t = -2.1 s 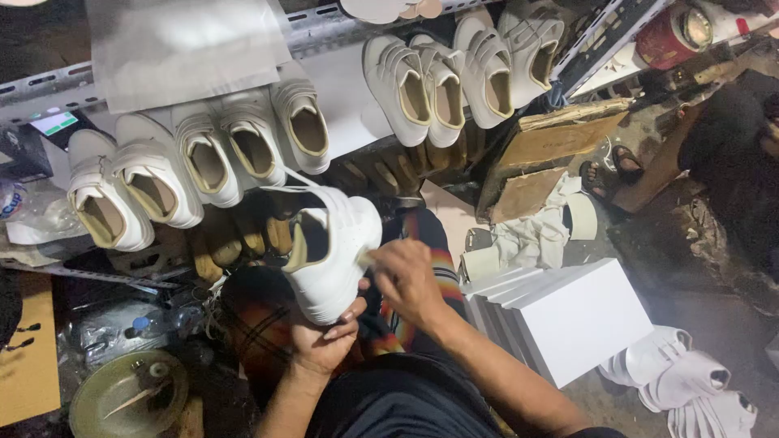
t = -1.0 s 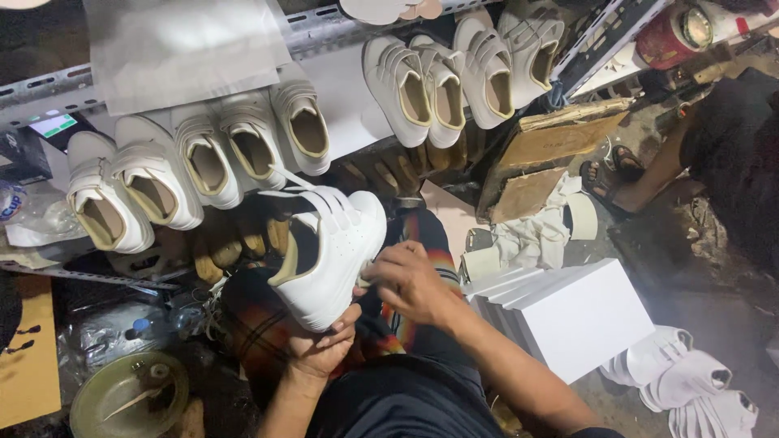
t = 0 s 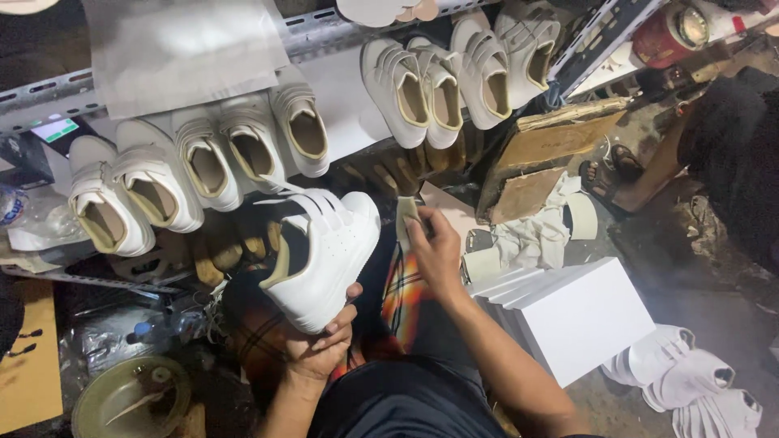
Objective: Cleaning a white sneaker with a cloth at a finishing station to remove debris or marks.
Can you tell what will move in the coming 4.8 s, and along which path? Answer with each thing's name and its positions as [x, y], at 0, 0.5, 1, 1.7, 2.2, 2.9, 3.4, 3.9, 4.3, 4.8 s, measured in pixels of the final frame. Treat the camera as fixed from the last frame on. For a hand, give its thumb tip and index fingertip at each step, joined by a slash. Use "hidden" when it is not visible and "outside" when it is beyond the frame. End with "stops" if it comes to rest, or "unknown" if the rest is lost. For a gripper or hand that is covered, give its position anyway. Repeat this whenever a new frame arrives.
white velcro sneaker: [325, 260] [322, 259] [325, 259] [321, 255] [322, 253] [320, 253] [326, 247] [330, 245] [331, 245] [336, 264]
small folded beige cloth: [407, 219] [380, 219] [376, 215] [338, 280] [349, 280] [364, 221] [337, 319] [357, 299] [367, 249] [288, 247]
left hand: [308, 295]/[347, 279] [306, 295]/[345, 277] [309, 297]/[346, 276] [307, 296]/[330, 277] [310, 295]/[333, 278] [291, 288]/[339, 267] [319, 275]/[341, 267] [302, 263]/[341, 253] [306, 269]/[344, 259] [319, 275]/[361, 278]
right hand: [411, 220]/[409, 216] [387, 230]/[381, 228] [387, 227]/[387, 213] [358, 283]/[344, 281] [372, 272]/[357, 277] [380, 233]/[377, 230] [361, 313]/[338, 308] [382, 290]/[361, 292] [389, 251]/[371, 238] [308, 250]/[297, 240]

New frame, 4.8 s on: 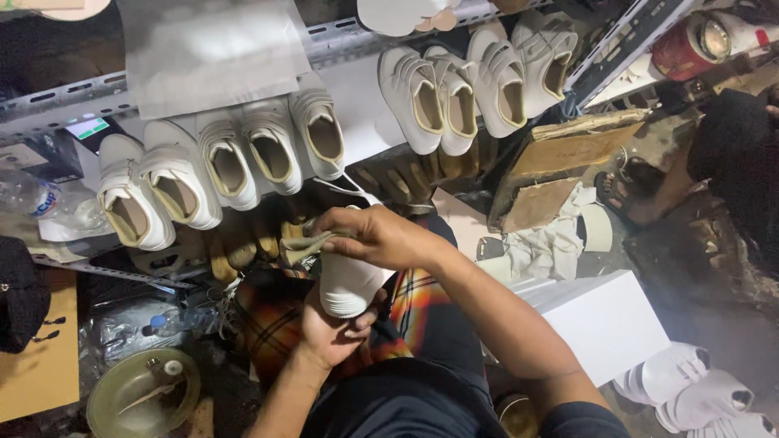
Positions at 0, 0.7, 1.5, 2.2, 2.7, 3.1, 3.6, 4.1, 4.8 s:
white velcro sneaker: [351, 265] [325, 237] [331, 223] [334, 219] [335, 219] [337, 220] [349, 271] [358, 267] [363, 262]
small folded beige cloth: [306, 246] [320, 168] [338, 163] [347, 158] [349, 159] [352, 160] [323, 237] [366, 250] [361, 262]
left hand: [333, 276]/[374, 280] [349, 269]/[285, 255] [322, 271]/[287, 249] [321, 247]/[304, 234] [316, 247]/[303, 234] [306, 249]/[301, 238] [311, 260]/[352, 250] [336, 269]/[362, 272] [341, 262]/[367, 265]
right hand: [325, 250]/[315, 239] [335, 187]/[329, 170] [349, 179]/[345, 165] [357, 177]/[355, 162] [358, 178]/[356, 164] [360, 180]/[358, 164] [338, 244]/[328, 229] [393, 259]/[382, 242] [389, 277]/[369, 262]

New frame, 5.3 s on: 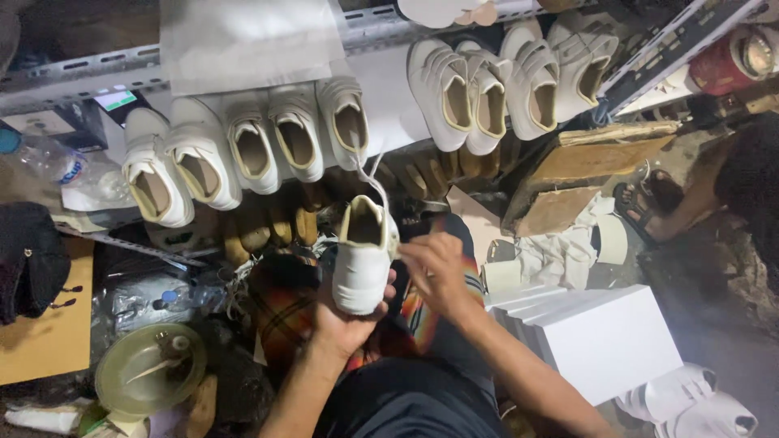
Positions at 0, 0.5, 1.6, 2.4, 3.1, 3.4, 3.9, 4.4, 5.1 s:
small folded beige cloth: [396, 249] [404, 256] [388, 266] [396, 264] [390, 258] [405, 256] [377, 254] [367, 275] [394, 284]
left hand: [336, 258]/[374, 258] [329, 254]/[364, 261] [355, 260]/[357, 250] [345, 249]/[368, 246] [348, 250]/[379, 260] [333, 256]/[376, 261] [343, 254]/[372, 256] [351, 240]/[377, 243] [352, 252]/[337, 250]
right hand: [404, 257]/[397, 248] [422, 267]/[415, 255] [404, 279]/[404, 266] [407, 274]/[403, 264] [401, 270]/[396, 264] [417, 263]/[413, 249] [382, 260]/[386, 254] [387, 284]/[379, 273] [403, 285]/[398, 280]

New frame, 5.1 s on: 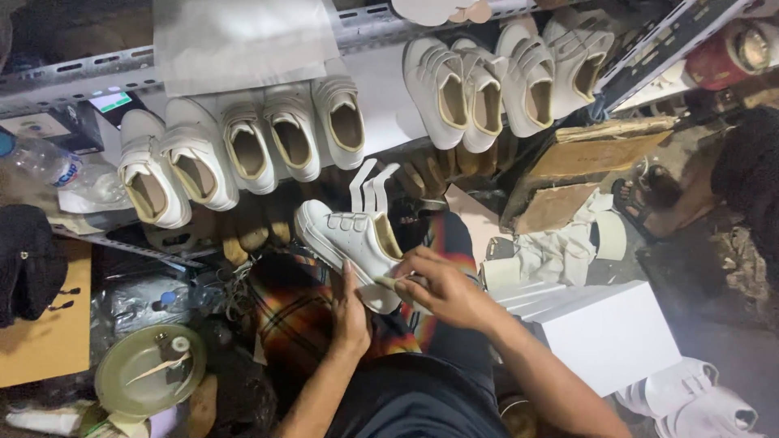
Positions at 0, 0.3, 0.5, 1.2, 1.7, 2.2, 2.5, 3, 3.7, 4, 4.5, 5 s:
white velcro sneaker: [351, 251] [357, 256] [366, 254] [357, 257] [367, 251] [362, 255] [366, 251] [369, 251] [370, 258] [367, 259] [368, 254] [370, 262]
small folded beige cloth: [392, 283] [439, 284] [442, 269] [417, 236] [366, 258] [417, 211] [404, 231] [371, 269] [354, 261] [377, 243] [374, 248] [392, 213]
left hand: [350, 252]/[336, 250] [277, 258]/[322, 243] [287, 255]/[318, 240] [321, 284]/[309, 255] [328, 280]/[343, 264] [323, 281]/[334, 263] [332, 282]/[338, 263] [336, 282]/[349, 262] [345, 286]/[348, 265] [344, 286]/[337, 264] [356, 289]/[336, 263] [366, 301]/[325, 266]
right hand: [400, 285]/[396, 279] [451, 282]/[444, 278] [455, 270]/[451, 263] [411, 232]/[420, 255] [379, 271]/[365, 256] [424, 233]/[414, 216] [414, 239]/[399, 227] [384, 276]/[368, 266] [379, 259]/[358, 264] [398, 241]/[374, 245] [387, 258]/[376, 246] [401, 209]/[395, 209]

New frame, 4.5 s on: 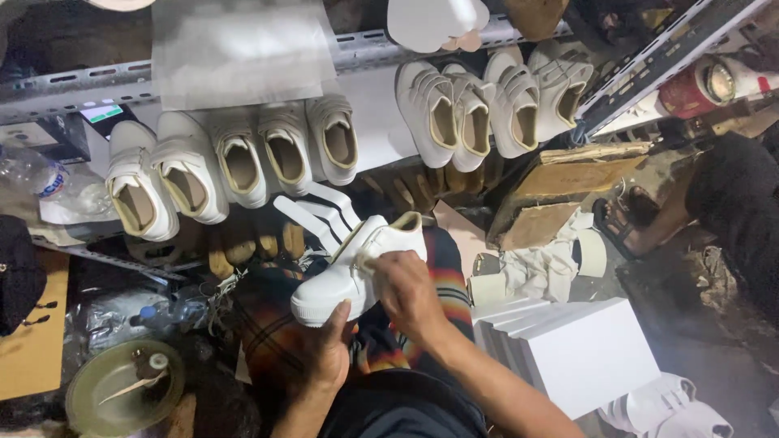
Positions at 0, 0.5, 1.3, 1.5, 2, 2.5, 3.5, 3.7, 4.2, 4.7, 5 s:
white velcro sneaker: [359, 270] [361, 278] [358, 260] [351, 258] [351, 264] [351, 260] [345, 257] [345, 258] [357, 252] [352, 263] [357, 264]
small folded beige cloth: [366, 264] [385, 230] [341, 286] [352, 294] [408, 241] [439, 218] [425, 214] [368, 260] [328, 280] [381, 259] [363, 279]
left hand: [347, 305]/[327, 278] [357, 317]/[316, 282] [351, 313]/[347, 315] [322, 294]/[316, 274] [311, 299]/[298, 272] [300, 298]/[306, 274] [299, 294]/[304, 269] [307, 292]/[313, 270] [321, 287]/[331, 275] [318, 293]/[305, 271] [321, 298]/[331, 281]
right hand: [379, 274]/[369, 263] [395, 226]/[388, 226] [358, 292]/[346, 264] [372, 303]/[359, 294] [413, 253]/[411, 239] [452, 233]/[446, 220] [440, 225]/[436, 213] [389, 263]/[365, 263] [347, 296]/[341, 274] [391, 267]/[377, 255] [382, 272]/[360, 274]

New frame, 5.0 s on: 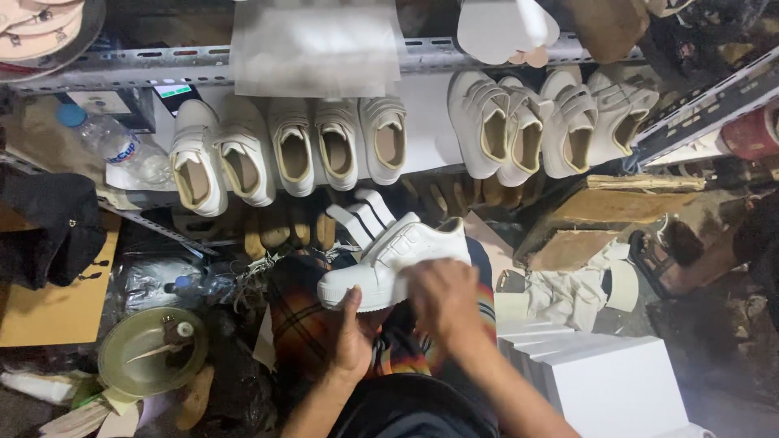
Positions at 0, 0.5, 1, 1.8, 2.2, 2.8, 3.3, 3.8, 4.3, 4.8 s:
white velcro sneaker: [393, 263] [379, 266] [383, 264] [370, 284] [366, 284] [376, 282] [386, 273] [373, 280] stops
small folded beige cloth: [403, 279] [441, 235] [420, 259] [401, 285] [419, 258] [412, 265] [382, 285] [440, 271] [432, 271] [440, 269]
left hand: [355, 292]/[365, 276] [342, 292]/[345, 271] [351, 293]/[351, 273] [333, 311]/[342, 294] [332, 313]/[337, 297] [339, 309]/[346, 293] [347, 301]/[362, 283] [329, 301]/[342, 287] [337, 304]/[338, 279] [336, 306]/[340, 281]
right hand: [423, 275]/[400, 274] [446, 255]/[444, 244] [425, 261]/[437, 285] [402, 290]/[398, 287] [425, 277]/[422, 271] [419, 281]/[413, 277] [393, 306]/[388, 293] [456, 277]/[436, 271] stops

